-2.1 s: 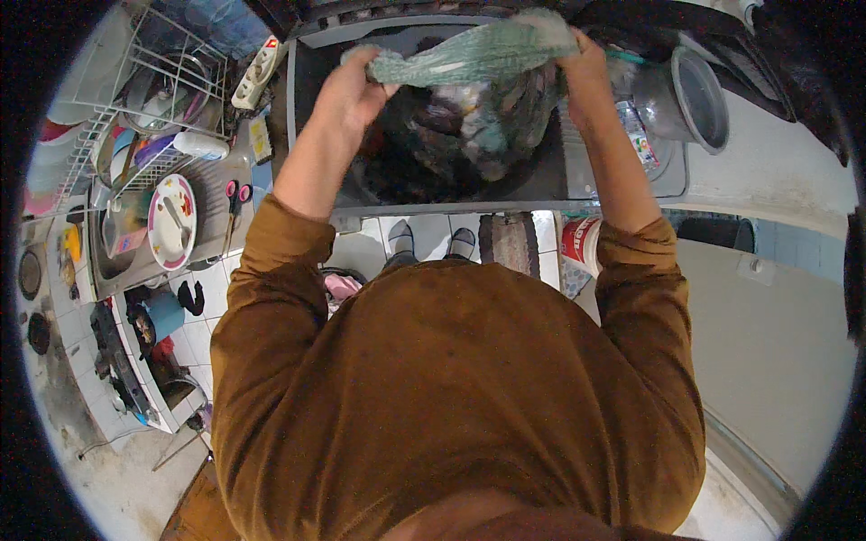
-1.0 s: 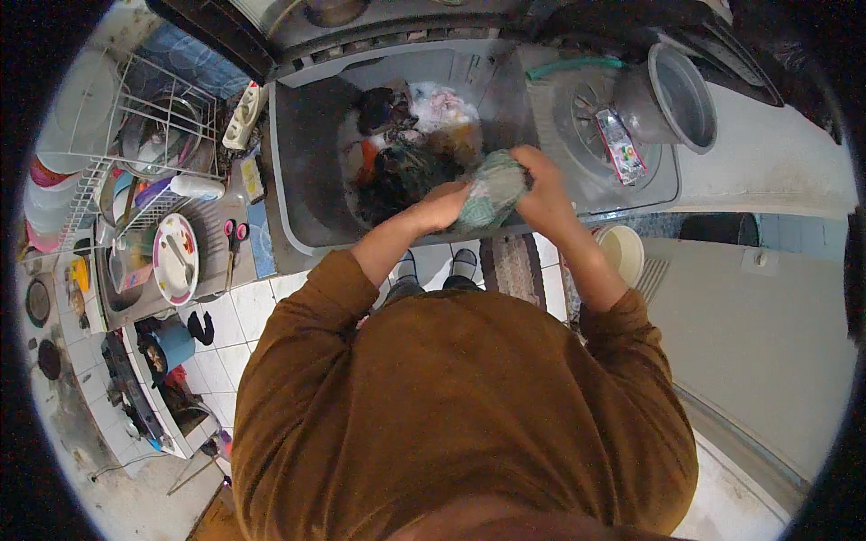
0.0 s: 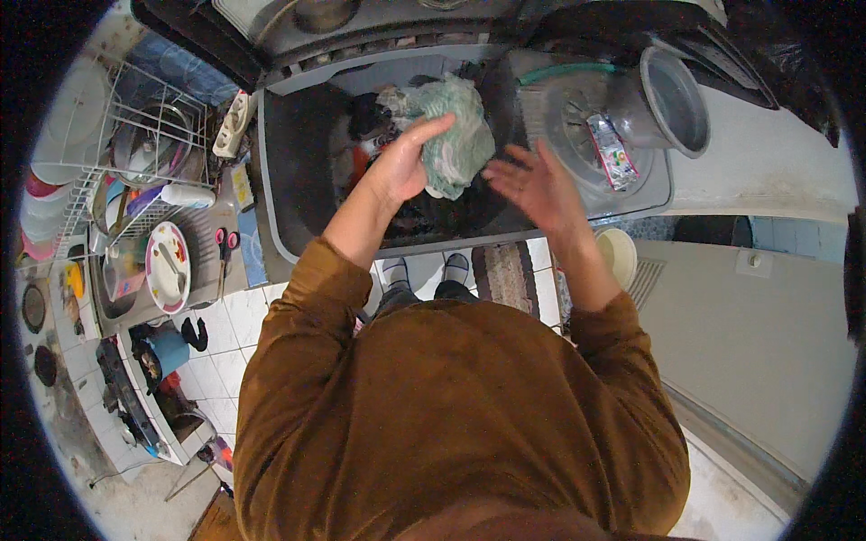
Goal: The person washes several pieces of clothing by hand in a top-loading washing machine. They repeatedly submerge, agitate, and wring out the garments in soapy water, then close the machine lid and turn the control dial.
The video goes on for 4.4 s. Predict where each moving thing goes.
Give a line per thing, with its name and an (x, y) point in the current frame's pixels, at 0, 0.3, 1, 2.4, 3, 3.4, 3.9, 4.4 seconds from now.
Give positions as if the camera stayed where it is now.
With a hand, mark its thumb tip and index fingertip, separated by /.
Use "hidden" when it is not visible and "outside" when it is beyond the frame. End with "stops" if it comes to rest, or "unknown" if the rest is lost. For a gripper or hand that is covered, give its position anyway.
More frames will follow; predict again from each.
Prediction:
green and cream patterned garment: (453, 135) (490, 161) (525, 141) (550, 175) (535, 150) (544, 157) (533, 146) (534, 145)
left hand: (450, 118)/(468, 111) (496, 206)/(508, 180) (546, 176)/(497, 132) (555, 186)/(523, 141) (564, 197)/(527, 156) (568, 202)/(534, 156) (563, 199)/(529, 161) (560, 198)/(525, 153)
right hand: (526, 144)/(500, 149) (507, 128)/(498, 116) (516, 102)/(528, 77) (539, 170)/(558, 161) (524, 91)/(542, 93) (539, 115)/(547, 113) (523, 94)/(536, 98) (531, 93)/(542, 96)

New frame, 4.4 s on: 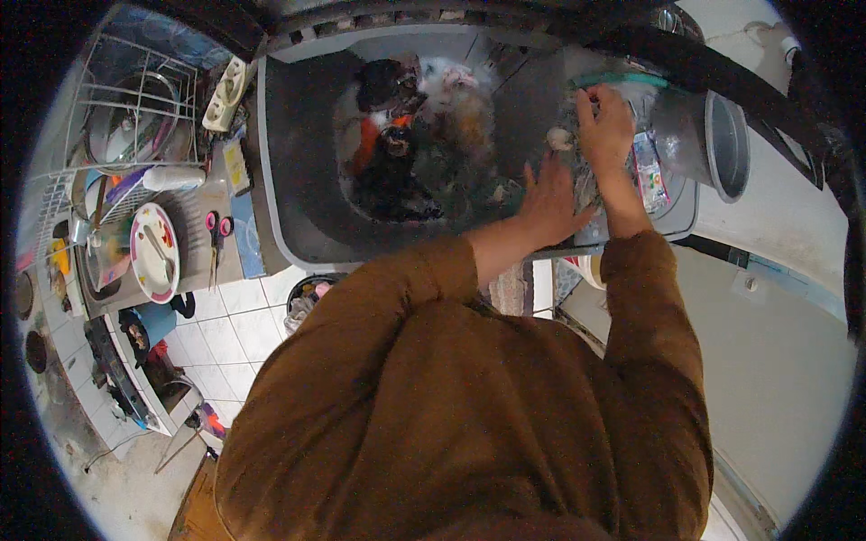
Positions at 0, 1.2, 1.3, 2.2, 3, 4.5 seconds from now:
green and cream patterned garment: (572, 151) (569, 179) (578, 160) (581, 160) (583, 148) (531, 182)
left hand: (590, 211)/(560, 156) (590, 216)/(557, 163) (590, 214)/(556, 162) (588, 212)/(557, 158) (591, 188)/(556, 144) (479, 104)/(507, 88)
right hand: (580, 95)/(590, 100) (576, 154)/(586, 153) (587, 90)/(596, 96) (585, 83)/(601, 86) (618, 153)/(621, 139) (642, 163)/(604, 136)

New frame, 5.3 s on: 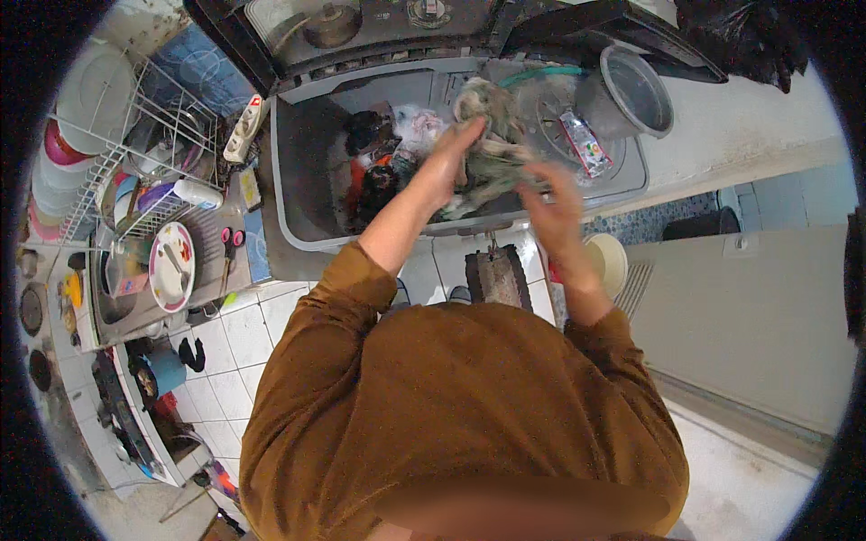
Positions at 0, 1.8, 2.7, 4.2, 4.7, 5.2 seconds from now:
green and cream patterned garment: (487, 149) (503, 151) (509, 155) (508, 151) (540, 144) (528, 142)
left hand: (478, 119)/(492, 120) (519, 183)/(509, 147) (532, 181)/(502, 150) (529, 175)/(499, 136) (528, 182)/(535, 144) (532, 182)/(516, 142)
right hand: (516, 191)/(527, 161) (502, 127)/(510, 124) (500, 119)/(514, 124) (496, 124)/(509, 118) (562, 140)/(564, 133) (528, 118)/(537, 102)

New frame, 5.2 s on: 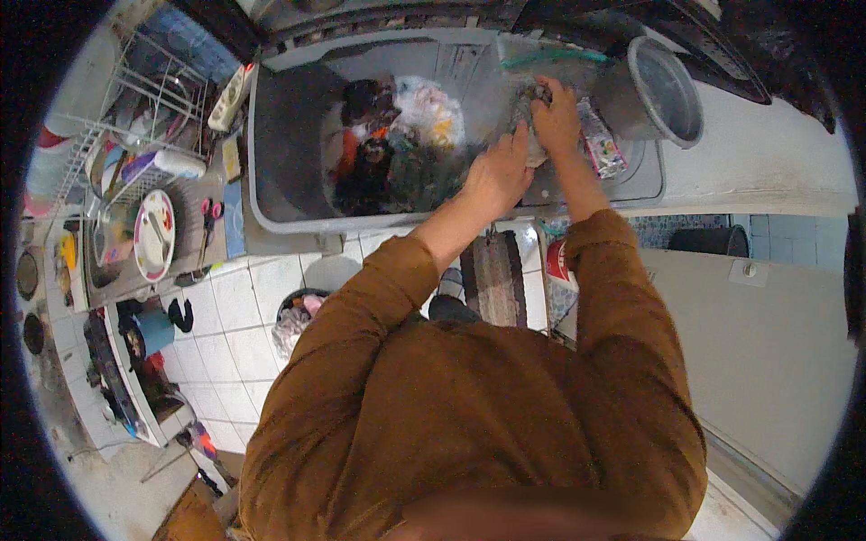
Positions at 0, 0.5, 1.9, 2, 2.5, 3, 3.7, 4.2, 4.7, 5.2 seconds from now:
green and cream patterned garment: (532, 128) (529, 121) (516, 133) (513, 140) (512, 151) (513, 151) (521, 138) (518, 133) (512, 135) (508, 143)
left hand: (531, 174)/(518, 127) (540, 157)/(511, 119) (522, 167)/(495, 127) (522, 176)/(497, 137) (533, 183)/(505, 131) (522, 173)/(501, 135) (525, 179)/(503, 130) (524, 171)/(498, 125) stops
right hand: (536, 101)/(548, 85) (527, 90)/(545, 75) (511, 79)/(524, 83) (513, 101)/(525, 105) (509, 127)/(522, 125) (517, 145)/(527, 150) (505, 72)/(517, 76) (501, 70)/(517, 76) (503, 85)/(513, 91) (506, 112)/(515, 116)

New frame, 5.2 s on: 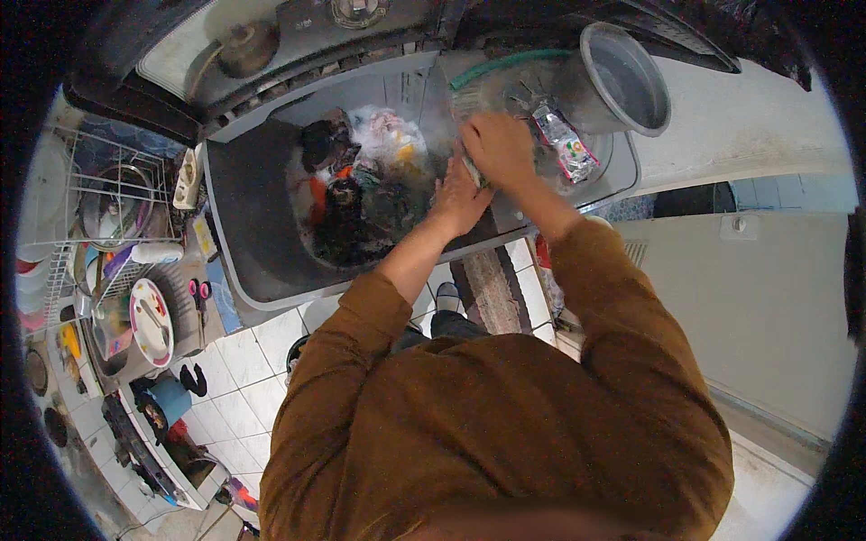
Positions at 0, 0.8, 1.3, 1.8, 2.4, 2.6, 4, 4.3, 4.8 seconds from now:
green and cream patterned garment: (475, 165) (485, 154) (488, 153) (484, 155) (483, 172) (493, 151) (365, 200) (400, 193) (484, 147)
left hand: (489, 190)/(457, 146) (496, 186)/(463, 140) (500, 188)/(464, 137) (496, 189)/(461, 142) (493, 188)/(463, 140) (506, 188)/(469, 141) (387, 190)/(369, 151) (395, 190)/(389, 130) (496, 199)/(440, 149)
right hand: (466, 135)/(477, 136) (458, 94)/(467, 94) (462, 96)/(474, 97) (461, 112)/(474, 110) (482, 156)/(496, 156) (475, 93)/(497, 94) (376, 232)/(396, 137) (398, 189)/(421, 125) (494, 91)/(517, 69)

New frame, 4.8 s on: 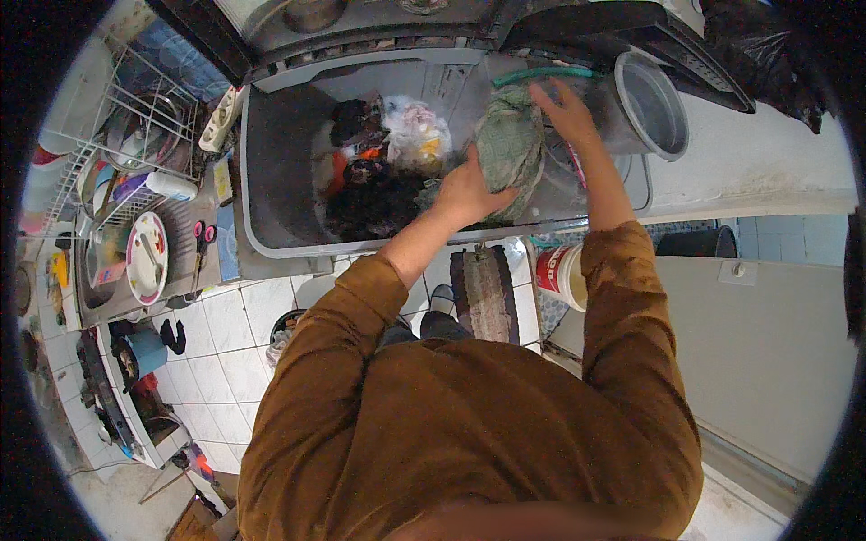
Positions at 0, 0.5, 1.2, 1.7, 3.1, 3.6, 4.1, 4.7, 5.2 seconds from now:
green and cream patterned garment: (509, 146) (514, 150) (511, 165) (507, 150) (505, 155) (517, 173) (426, 114) (431, 149) (466, 134)
left hand: (513, 194)/(468, 141) (526, 191)/(486, 136) (527, 203)/(497, 143) (528, 203)/(493, 147) (522, 202)/(485, 150) (496, 185)/(484, 139) (473, 149)/(457, 132) (417, 130)/(418, 117) (397, 138)/(411, 95)
right hand: (526, 96)/(549, 81) (517, 105)/(532, 90) (506, 136)/(520, 135) (509, 100)/(518, 109) (497, 103)/(515, 106) (532, 160)/(519, 166) (510, 80)/(475, 86) (482, 164)/(482, 148) (548, 109)/(537, 78)

